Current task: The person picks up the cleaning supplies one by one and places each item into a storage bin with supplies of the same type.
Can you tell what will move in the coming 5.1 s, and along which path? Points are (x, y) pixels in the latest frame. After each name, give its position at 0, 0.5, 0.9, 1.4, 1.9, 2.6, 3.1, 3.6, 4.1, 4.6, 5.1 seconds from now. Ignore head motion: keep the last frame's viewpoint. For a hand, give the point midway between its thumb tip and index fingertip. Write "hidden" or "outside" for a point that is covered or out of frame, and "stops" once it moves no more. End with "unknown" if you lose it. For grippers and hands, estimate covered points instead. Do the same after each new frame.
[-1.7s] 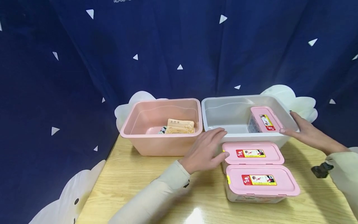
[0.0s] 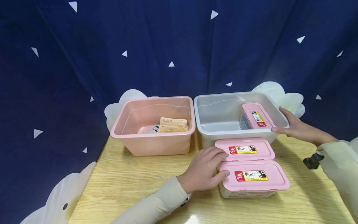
laundry pod box with pink lid: (253, 179) (253, 179) (253, 179) (253, 179) (253, 179) (254, 181) (254, 181) (254, 181) (253, 181) (250, 179) (248, 163)
left hand: (229, 163) (236, 172) (240, 175) (242, 178) (243, 181) (248, 184) (246, 186) (245, 186) (244, 182) (235, 174) (230, 159)

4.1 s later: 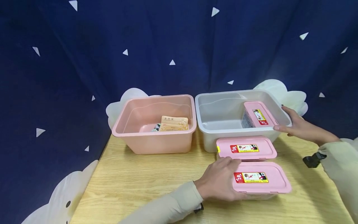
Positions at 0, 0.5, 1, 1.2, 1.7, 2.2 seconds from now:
laundry pod box with pink lid: (255, 180) (252, 179) (249, 163) (247, 151) (235, 108) (229, 97)
left hand: (245, 181) (237, 173) (231, 158) (227, 146) (221, 103) (219, 92)

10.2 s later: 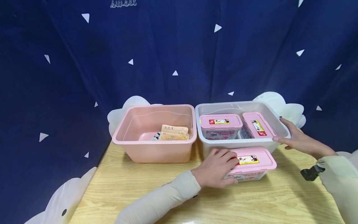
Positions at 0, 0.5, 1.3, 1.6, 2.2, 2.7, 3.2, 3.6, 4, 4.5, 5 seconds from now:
laundry pod box with pink lid: (246, 163) (247, 164) (248, 168) (248, 168) (248, 168) (248, 169) (249, 169) (247, 165) (245, 155) (240, 119) (229, 105)
left hand: (239, 170) (244, 164) (247, 169) (247, 168) (248, 169) (246, 170) (245, 168) (241, 165) (238, 152) (233, 114) (224, 100)

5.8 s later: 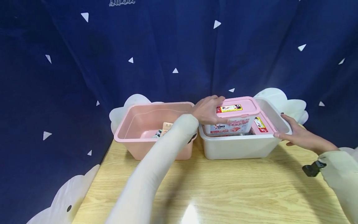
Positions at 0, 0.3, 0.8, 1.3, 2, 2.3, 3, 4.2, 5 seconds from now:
laundry pod box with pink lid: (231, 116) (229, 119) (228, 123) (228, 126) (228, 127) (228, 129) (227, 130) stops
left hand: (229, 110) (228, 114) (226, 122) (224, 125) (226, 125) (225, 128) (221, 132) (219, 133) (224, 122)

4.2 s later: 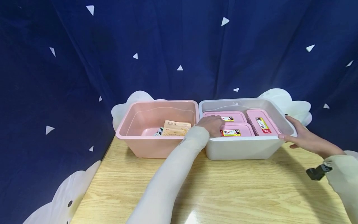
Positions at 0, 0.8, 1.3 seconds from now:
left hand: (222, 132) (228, 122) (203, 161)

